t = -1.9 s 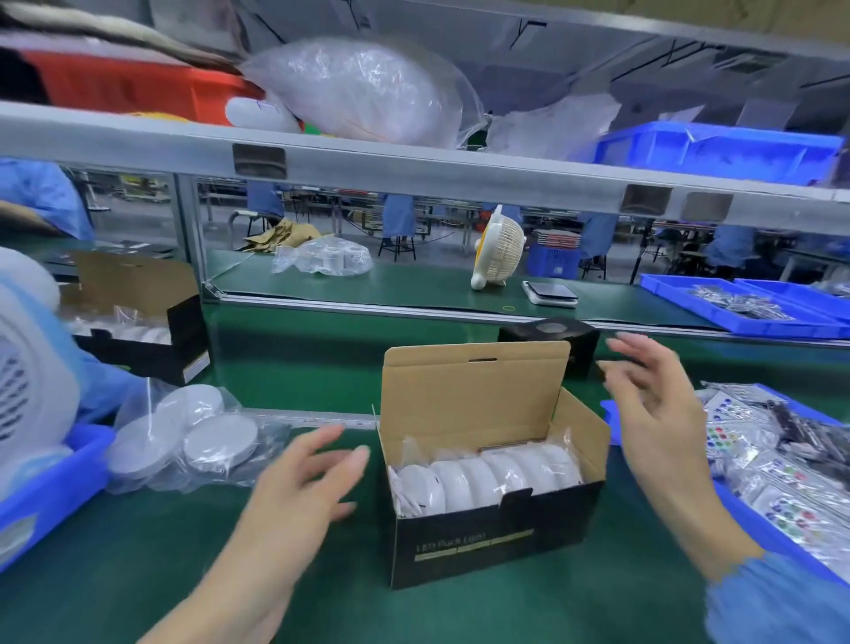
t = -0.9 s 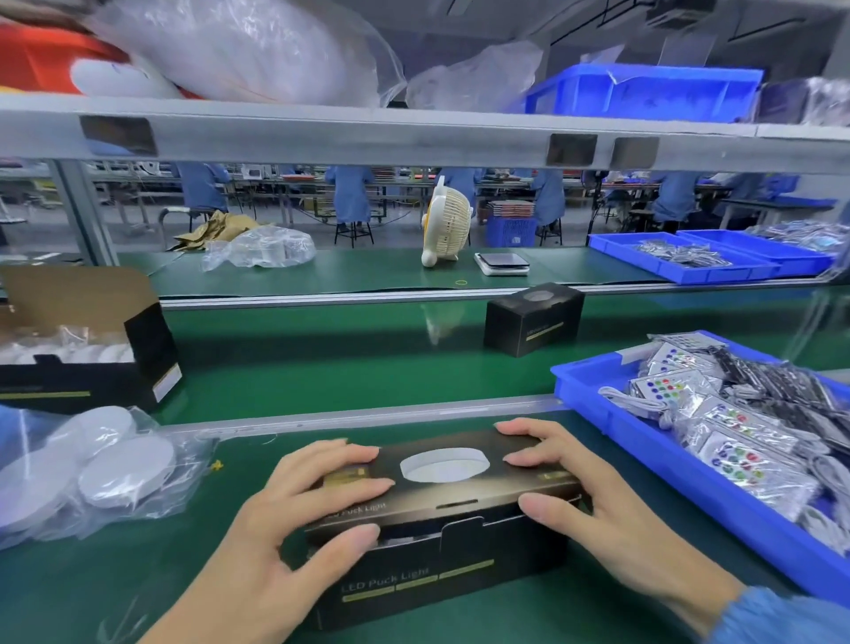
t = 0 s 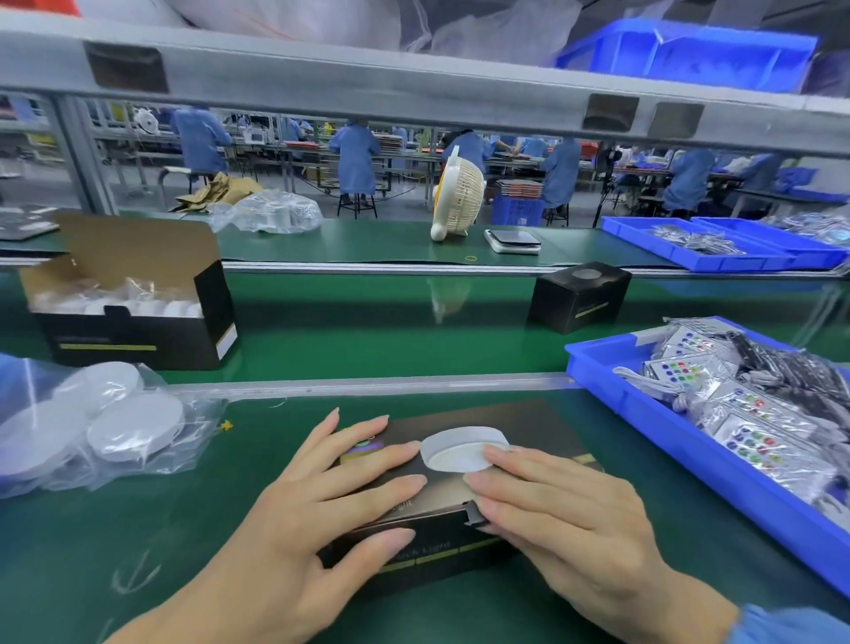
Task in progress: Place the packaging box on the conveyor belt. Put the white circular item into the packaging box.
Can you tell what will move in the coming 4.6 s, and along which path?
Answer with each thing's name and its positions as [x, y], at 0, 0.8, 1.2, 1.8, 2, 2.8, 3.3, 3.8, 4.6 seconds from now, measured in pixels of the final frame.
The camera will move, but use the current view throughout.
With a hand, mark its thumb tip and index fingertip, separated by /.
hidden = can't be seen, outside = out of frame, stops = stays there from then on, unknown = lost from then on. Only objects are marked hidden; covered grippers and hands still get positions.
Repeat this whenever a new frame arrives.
black LED puck light box: [452, 491] [450, 415] [458, 366] [687, 245] stops
black LED puck light box: [135, 301] [135, 301] [135, 301] [303, 300] [386, 367] [473, 409] [524, 414] [490, 418] [464, 410]
coiled white cable: [645, 384] [645, 384] [645, 384] [641, 382] [683, 298] [394, 342] hidden hidden hidden
bagged remote with colored buttons: hidden hidden hidden hidden hidden hidden hidden [769, 447] [525, 346]
left hand: [406, 516]/[427, 470] [410, 493]/[428, 461] [334, 352]/[349, 334] [316, 341]/[338, 328] [340, 467]/[383, 435] [464, 479]/[409, 422] [437, 468]/[445, 455] [415, 477]/[394, 434] [413, 570]/[410, 456]
right hand: [484, 501]/[482, 487] [487, 472]/[486, 463] [449, 441]/[409, 386] [647, 388]/[653, 392] [683, 311]/[687, 296] [383, 346]/[394, 330] [391, 430]/[408, 454] [768, 465]/[790, 459] [563, 347]/[540, 315]

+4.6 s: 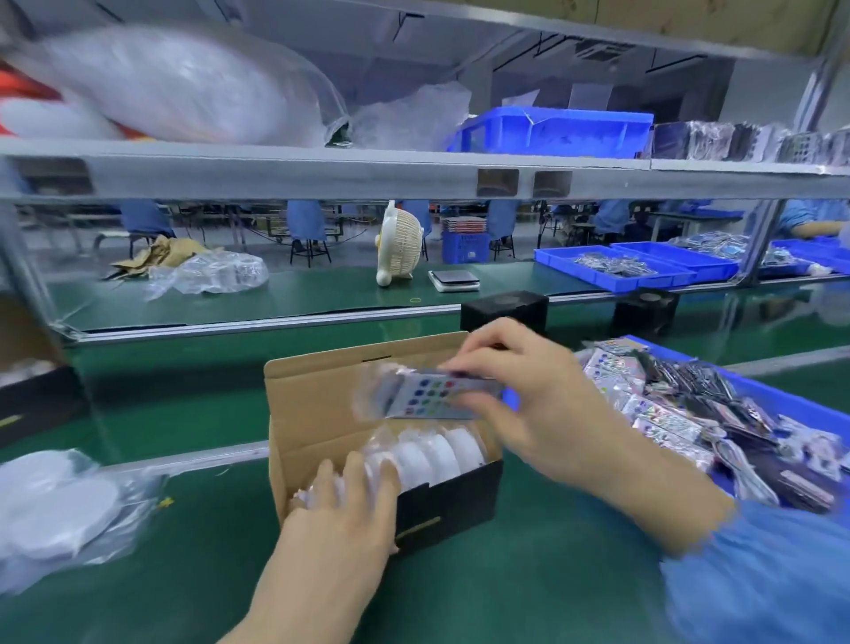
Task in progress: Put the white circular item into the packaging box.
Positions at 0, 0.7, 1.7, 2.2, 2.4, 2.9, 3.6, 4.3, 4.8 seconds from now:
black LED puck light box: [385, 458] [361, 462] [355, 525] [353, 526] [351, 528] [324, 537] [326, 515] [443, 331] [443, 331]
black LED puck light box: [33, 385] [33, 385] [33, 385] [33, 385] [33, 385] [33, 385] [33, 385] [243, 352] [318, 459]
bagged remote with colored buttons: [432, 394] [400, 427] hidden hidden hidden hidden hidden hidden hidden
bagged remote with colored buttons: hidden hidden hidden hidden hidden hidden hidden [599, 389] [581, 344]
left hand: [360, 621]/[352, 506] [391, 526]/[352, 475] [276, 509]/[289, 477] [291, 515]/[298, 465] [296, 546]/[313, 491] [308, 544]/[319, 515] [311, 538]/[326, 517] [198, 412]/[219, 384] [270, 581]/[281, 517]
right hand: [463, 392]/[442, 366] [434, 406]/[415, 413] [449, 462]/[430, 463] [433, 485]/[415, 458] [436, 520]/[412, 483] [365, 526]/[362, 501] [363, 526]/[358, 502] [601, 402]/[595, 373] [593, 326]/[590, 325]

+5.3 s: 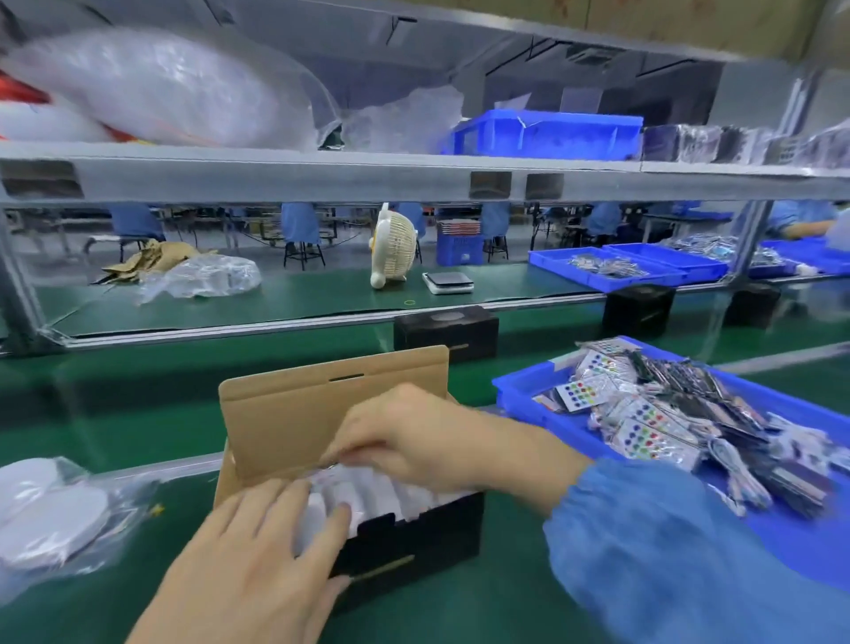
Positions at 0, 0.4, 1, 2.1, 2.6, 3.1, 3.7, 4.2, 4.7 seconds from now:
black LED puck light box: [352, 485] [363, 455] [371, 441] [368, 443] [375, 452] [381, 461] [385, 464] [334, 468] [310, 484]
bagged remote with colored buttons: [586, 392] [580, 396] [424, 354] hidden hidden hidden hidden hidden hidden
coiled white cable: hidden hidden hidden hidden hidden hidden [711, 396] [297, 447] hidden
left hand: [342, 571]/[317, 516] [403, 551]/[399, 453] [424, 543]/[424, 428] [390, 508]/[356, 477] unknown
right hand: [358, 451]/[335, 454] [578, 402]/[568, 376] [443, 342]/[419, 331] [584, 368]/[580, 350] [692, 365]/[677, 354] [627, 438]/[602, 411] [707, 407]/[695, 380] [294, 444]/[300, 418] [427, 346]/[414, 338]

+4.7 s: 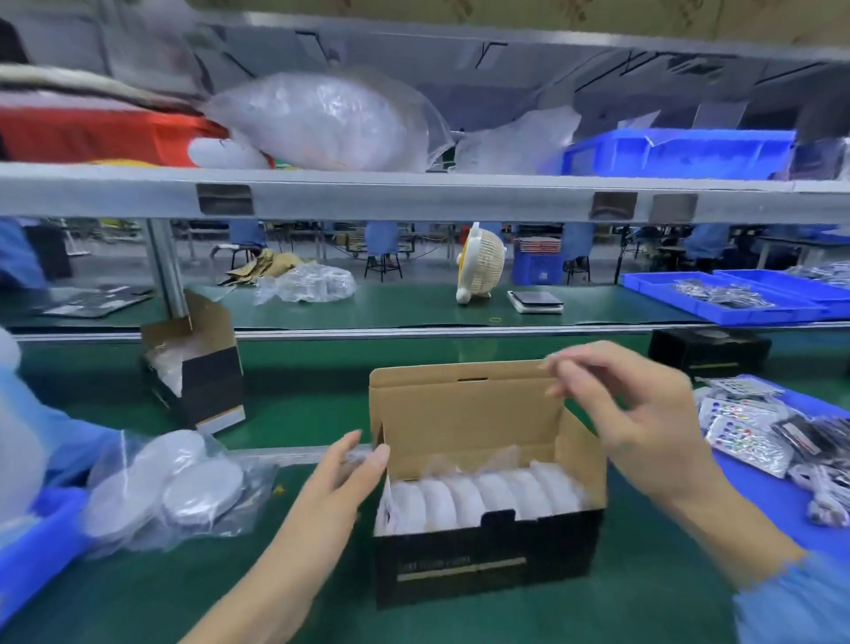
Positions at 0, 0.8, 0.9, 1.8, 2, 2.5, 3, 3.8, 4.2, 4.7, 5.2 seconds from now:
black LED puck light box: [485, 491] [543, 512] [548, 491] [462, 531] [444, 548] [499, 444] [740, 367] stops
black LED puck light box: [195, 368] [195, 368] [195, 368] [195, 368] [195, 368] [329, 369] [327, 367] [520, 505] [540, 513] [526, 501] [537, 479]
bagged remote with colored buttons: [748, 445] [748, 445] [748, 445] [748, 445] [748, 445] [748, 445] [744, 439] [752, 427] [450, 484] [434, 479] hidden
left hand: [393, 456]/[375, 422] [420, 553]/[413, 503] [406, 595]/[421, 519] [412, 565]/[437, 528] [408, 575]/[439, 530] [319, 383]/[318, 354] [294, 411]/[299, 393] [511, 584]/[514, 556] [545, 594]/[517, 609] [535, 627]/[534, 610] [543, 563]/[521, 481]
right hand: [556, 367]/[542, 358] [546, 533]/[547, 524] [547, 570]/[528, 519] [469, 566]/[468, 539] [474, 569]/[470, 555] [503, 446]/[500, 426] [760, 471]/[762, 435] [756, 434]/[733, 416] [439, 453]/[432, 452] [457, 474]/[442, 474] [681, 312]/[677, 321]

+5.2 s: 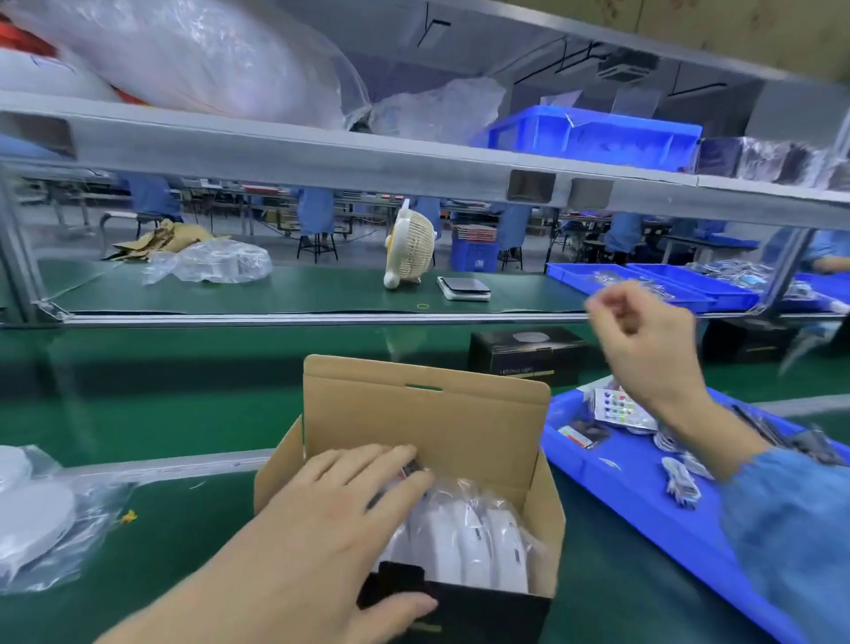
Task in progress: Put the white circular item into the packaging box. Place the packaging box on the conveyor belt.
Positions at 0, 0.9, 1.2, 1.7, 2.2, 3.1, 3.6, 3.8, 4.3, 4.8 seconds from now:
black LED puck light box: [414, 511] [342, 493] [323, 505] [329, 514] [368, 536] [359, 562] [352, 602] [348, 605] [306, 598] [311, 606]
left hand: [433, 595]/[419, 493] [403, 562]/[376, 518] [251, 516]/[352, 516] [371, 526]/[331, 528] outside/[322, 614] [275, 581]/[269, 456] [294, 597]/[312, 534] [285, 609]/[313, 545] [280, 628]/[315, 563] outside/[312, 565]
right hand: [592, 302]/[588, 312] [537, 390]/[527, 365] [422, 500]/[425, 515] [611, 468]/[590, 463] [322, 472]/[329, 444] [476, 501]/[462, 433] [478, 520]/[442, 499] [462, 553]/[442, 519] [367, 597]/[370, 549] [377, 590]/[383, 559]

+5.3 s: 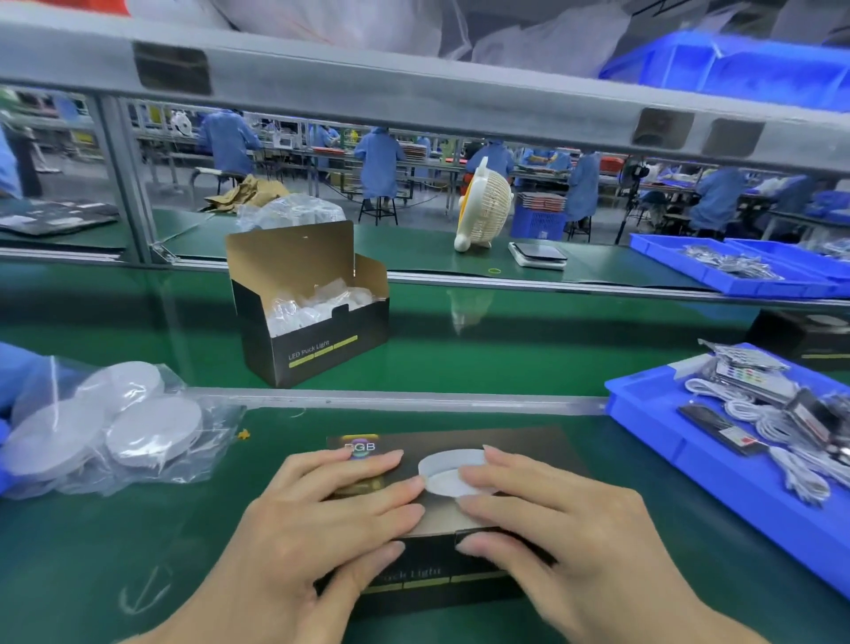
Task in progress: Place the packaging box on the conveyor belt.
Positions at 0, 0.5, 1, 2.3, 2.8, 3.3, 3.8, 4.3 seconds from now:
black LED puck light box: [445, 511] [700, 309] stops
black LED puck light box: [309, 308] [333, 302] [416, 381] [469, 434] [449, 440] [428, 446] [455, 446] [437, 463]
bagged remote with colored buttons: [721, 429] [693, 376] [711, 333] hidden hidden hidden hidden hidden
coiled white cable: [800, 475] [800, 475] [800, 475] [800, 475] [800, 475] [712, 444] [516, 374] [319, 468]
left hand: [405, 544]/[432, 527] [341, 351]/[339, 317] [381, 488]/[393, 443] [468, 559]/[460, 458] unknown
right hand: [469, 534]/[465, 522] [683, 380]/[682, 369] [744, 337]/[726, 321] [716, 322]/[700, 280] unknown

